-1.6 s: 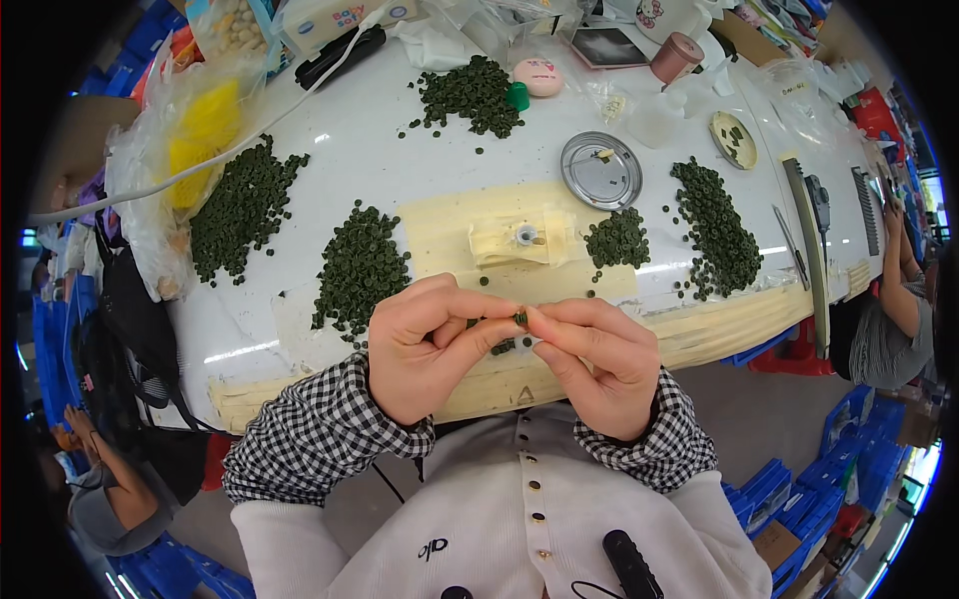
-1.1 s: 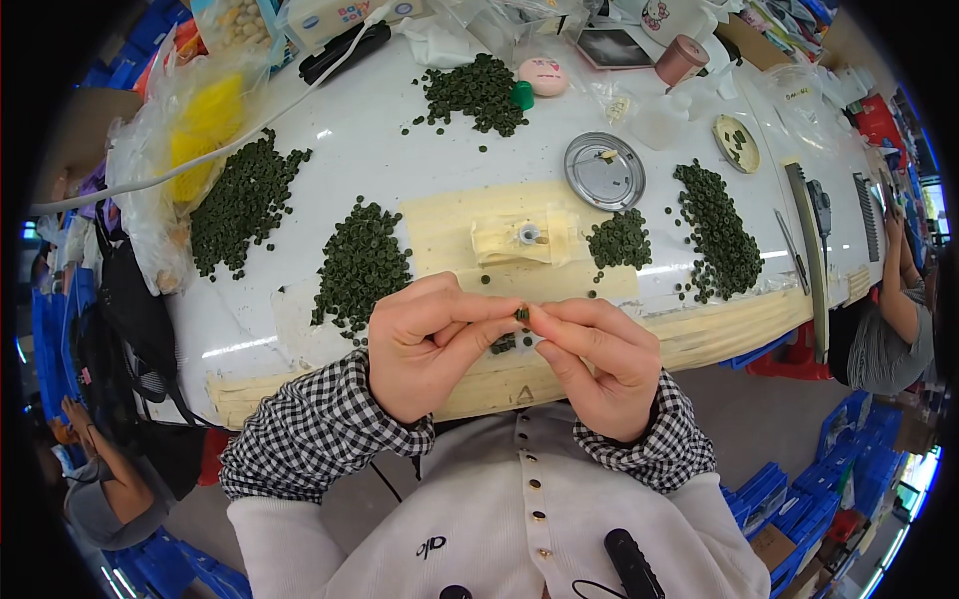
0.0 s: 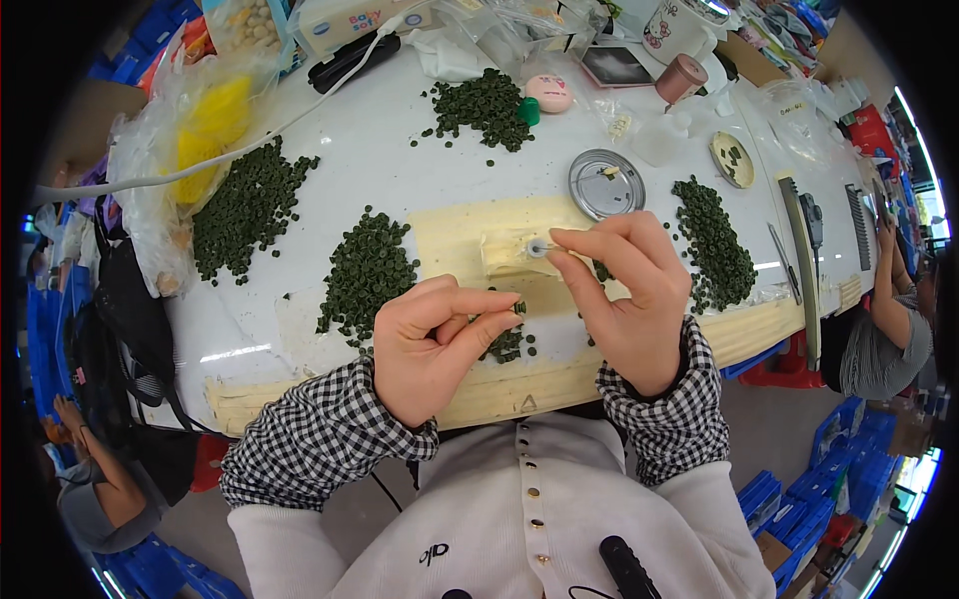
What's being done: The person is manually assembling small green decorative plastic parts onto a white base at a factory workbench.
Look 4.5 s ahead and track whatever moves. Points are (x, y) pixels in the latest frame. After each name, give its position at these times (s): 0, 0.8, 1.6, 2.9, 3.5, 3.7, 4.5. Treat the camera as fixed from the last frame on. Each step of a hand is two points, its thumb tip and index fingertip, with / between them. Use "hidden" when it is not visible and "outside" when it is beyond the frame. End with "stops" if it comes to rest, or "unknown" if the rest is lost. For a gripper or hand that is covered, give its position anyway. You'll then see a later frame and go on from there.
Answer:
small green plastic piece: hidden (521, 313) (518, 310) (519, 314) (528, 318) (508, 329) hidden
thin glue applicator stick: (548, 247) (540, 310) (539, 241) (538, 249) stops
right hand: (564, 263)/(574, 242) (551, 301)/(562, 288) (550, 253)/(556, 231) (544, 348)/(530, 313) (564, 338)/(553, 307) (607, 312)/(609, 299) (584, 319)/(588, 308)

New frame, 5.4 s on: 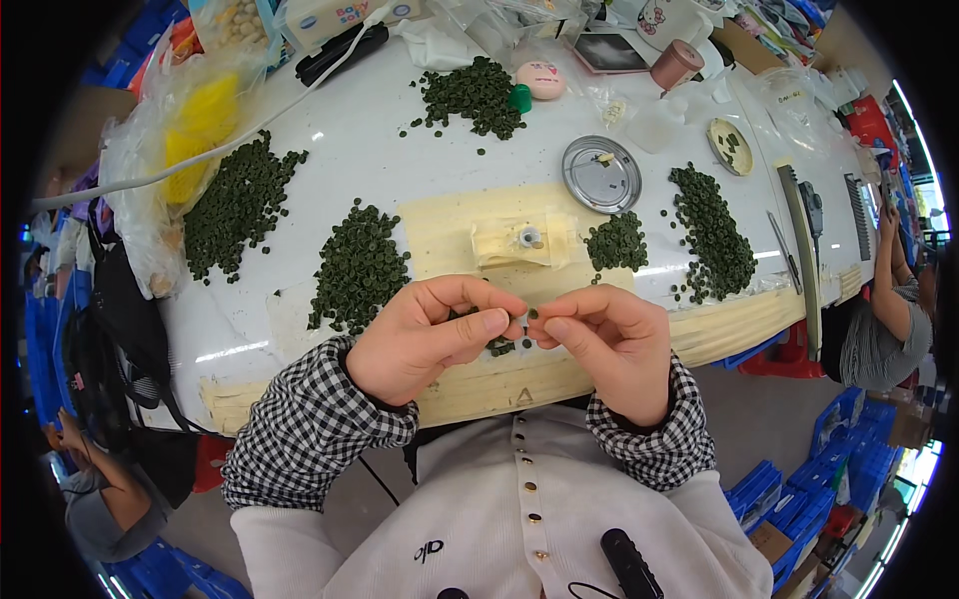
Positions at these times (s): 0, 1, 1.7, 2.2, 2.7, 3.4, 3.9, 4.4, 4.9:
small green plastic piece: (506, 317) (444, 257) (427, 246) (427, 246) (427, 245) (423, 242) stops
left hand: (495, 314)/(513, 310) (417, 253)/(443, 248) (396, 241)/(423, 234) (396, 242)/(425, 231) (395, 240)/(425, 230) (387, 234)/(422, 227) stops
right hand: (553, 329)/(543, 313) (556, 310)/(558, 298) (522, 322)/(533, 316) (529, 316)/(538, 312) (512, 362)/(496, 346) (575, 325)/(580, 315) (508, 377)/(478, 337) (521, 377)/(504, 341) (604, 316)/(607, 293)

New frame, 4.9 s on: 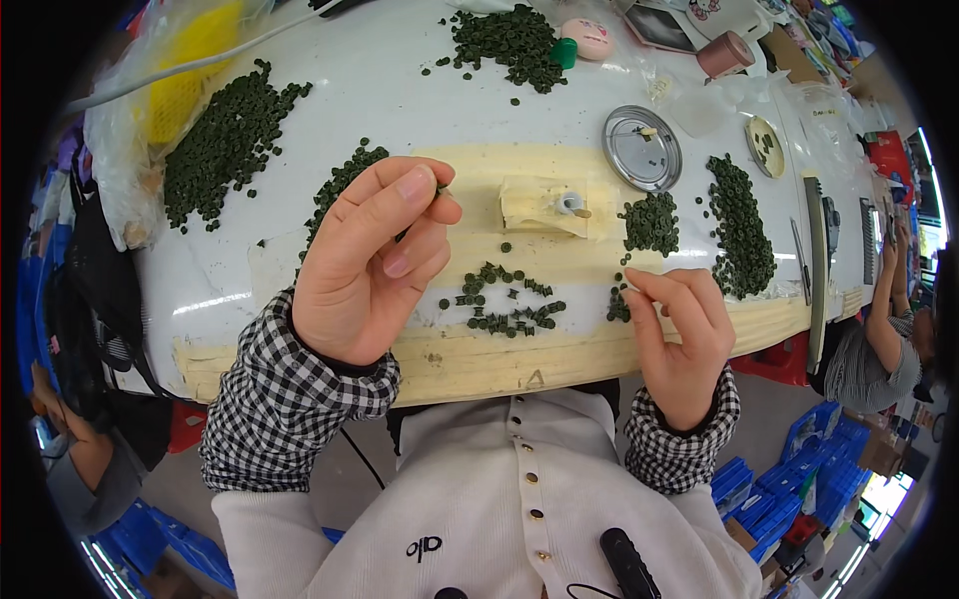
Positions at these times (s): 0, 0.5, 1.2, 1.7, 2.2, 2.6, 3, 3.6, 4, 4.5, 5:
small green plastic piece: (439, 190) (424, 189) (407, 171) (408, 169) (410, 166) (412, 164) (413, 161) (457, 194) (508, 259) (530, 302) (534, 297)
small green plastic disc: hidden hidden hidden hidden hidden hidden hidden (615, 296) (604, 306) (568, 309) (562, 306)
left hand: (398, 173)/(442, 170) (390, 176)/(428, 170) (368, 162)/(405, 154) unknown
right hand: (628, 300)/(637, 276) (638, 289)/(654, 285) (614, 294)/(622, 283) (586, 312)/(587, 294) (601, 303)/(605, 284) (603, 301)/(605, 284) (607, 301)/(611, 285) (615, 307)/(622, 286) (600, 320)/(603, 291) (570, 329)/(564, 297) (571, 321)/(573, 292)

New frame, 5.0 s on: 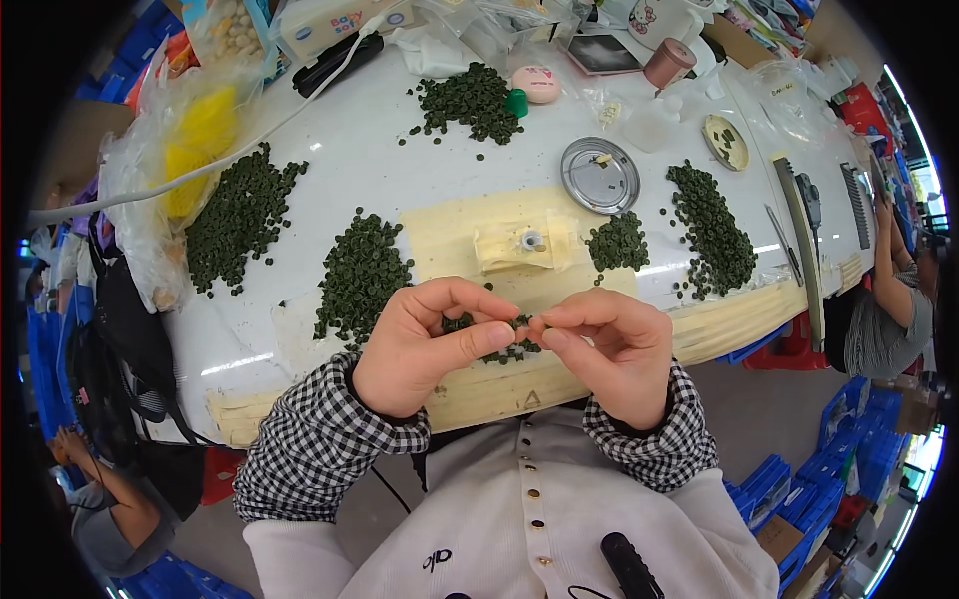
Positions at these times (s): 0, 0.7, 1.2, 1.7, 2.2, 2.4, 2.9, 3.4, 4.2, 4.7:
thin glue applicator stick: (536, 243) (536, 243) (536, 243) (536, 243) (536, 243) (536, 243) (536, 243) (536, 243) (538, 245) (534, 302)
small green plastic piece: (514, 325) (520, 326) (518, 323) (516, 321) (513, 317) (509, 313) (505, 315) (512, 319) (499, 291) (513, 309)
small green plastic disc: (539, 329) (527, 326) (522, 325) (519, 323) (515, 317) (510, 313) (506, 315) (513, 319) (501, 291) (515, 309)
left hand: (501, 335)/(510, 318) (501, 334)/(514, 323) (499, 330)/(510, 324) (501, 326)/(507, 324) (495, 334)/(503, 303) (487, 329)/(498, 298) (484, 326)/(497, 298) (491, 332)/(505, 305) (482, 310)/(487, 283) (492, 322)/(502, 300)
right hand: (550, 341)/(547, 316) (536, 331)/(534, 305) (534, 331)/(531, 304) (534, 331)/(525, 300) (530, 339)/(523, 301) (529, 342)/(519, 303) (527, 348)/(515, 307) (535, 351)/(519, 315) (552, 262)/(562, 235) (543, 291)/(551, 277)

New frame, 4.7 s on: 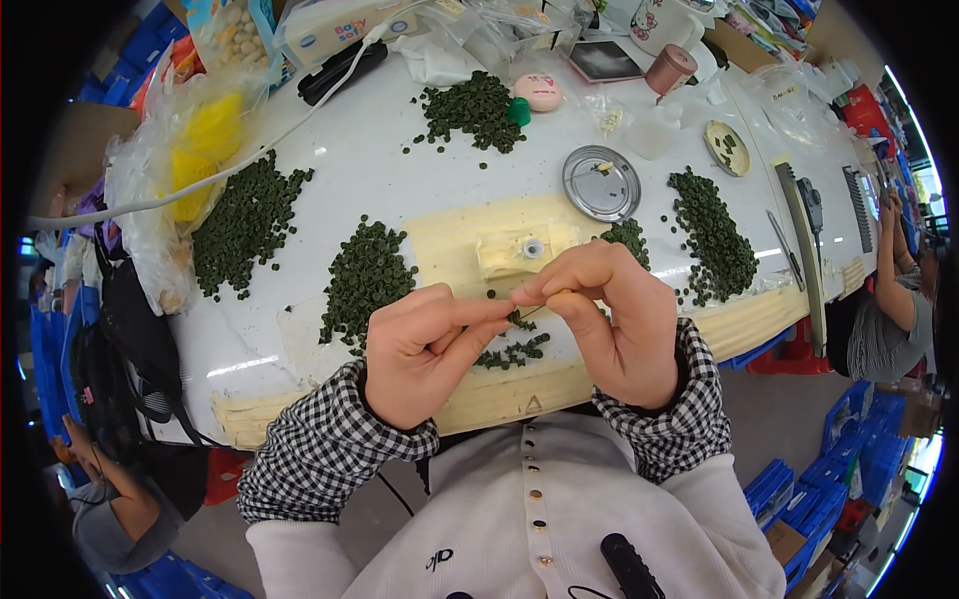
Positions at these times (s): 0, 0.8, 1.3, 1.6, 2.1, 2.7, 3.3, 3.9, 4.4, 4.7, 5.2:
thin glue applicator stick: (533, 310) (542, 248) stops
small green plastic piece: (514, 316) (508, 315) (493, 300) (494, 303) (495, 307) (488, 316) hidden hidden hidden hidden hidden
small green plastic disc: (515, 316) (510, 315) (495, 300) (495, 303) (497, 307) (490, 316) hidden hidden hidden hidden hidden
left hand: (493, 329)/(503, 307) (490, 329)/(499, 303) (478, 318)/(484, 288) (476, 318)/(485, 289) (477, 317)/(490, 293) (460, 312)/(456, 310) (385, 222)/(409, 246) (460, 350)/(461, 321) (454, 321)/(453, 304) (447, 300)/(452, 287) (382, 245)/(411, 220)
right hand: (543, 299)/(550, 286) (552, 248)/(565, 235) (528, 329)/(515, 289) (524, 336)/(506, 296) (524, 341)/(508, 298) (646, 453)/(642, 457) (732, 376)/(739, 377) (720, 383)/(727, 388) (656, 437)/(670, 441) (649, 447)/(664, 451) (646, 460)/(663, 461)

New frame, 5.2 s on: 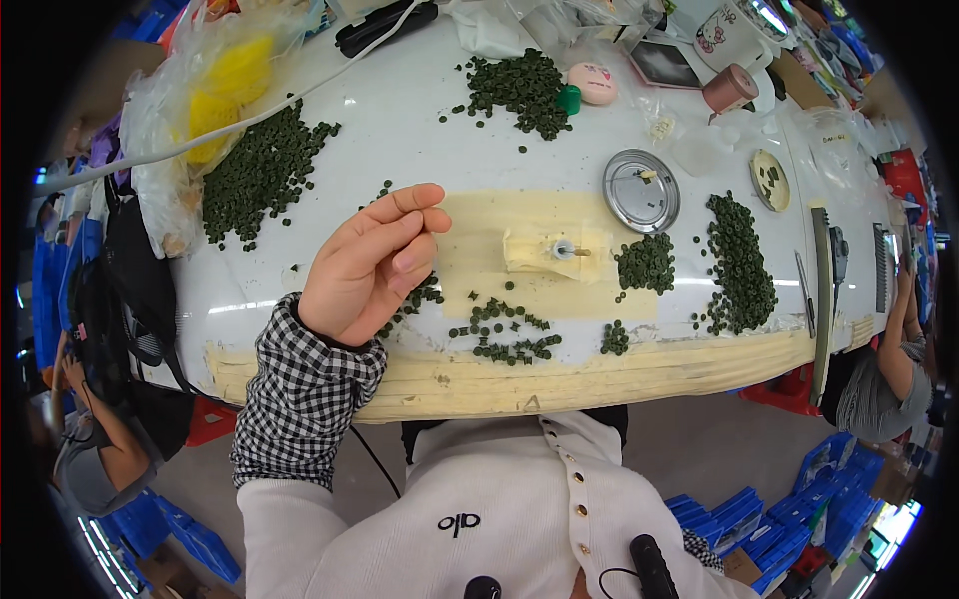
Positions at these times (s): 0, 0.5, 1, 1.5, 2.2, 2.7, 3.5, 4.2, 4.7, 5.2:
handful of green plastic discs: hidden hidden (748, 296) (756, 286) (763, 286) (611, 332) (626, 347) (626, 347) (626, 347) hidden
small green plastic disc: hidden hidden hidden hidden hidden hidden hidden hidden (587, 339) (560, 334)
left hand: (404, 214)/(439, 193) (383, 195)/(419, 200) (391, 193)/(427, 201) (400, 185)/(436, 203) (439, 208)/(470, 216) (457, 255)/(470, 272) (466, 280)/(482, 277) (525, 326)/(532, 315) (508, 306)/(534, 293) (515, 326)/(528, 308)
right hand: (626, 465)/(643, 469) (724, 366)/(733, 356) (730, 293)/(768, 273) (751, 264)/(763, 281) (755, 269)/(762, 292) (605, 328)/(633, 335) (644, 319)/(641, 312) (605, 329)/(610, 322) (590, 346)/(596, 330) (572, 345)/(567, 317)

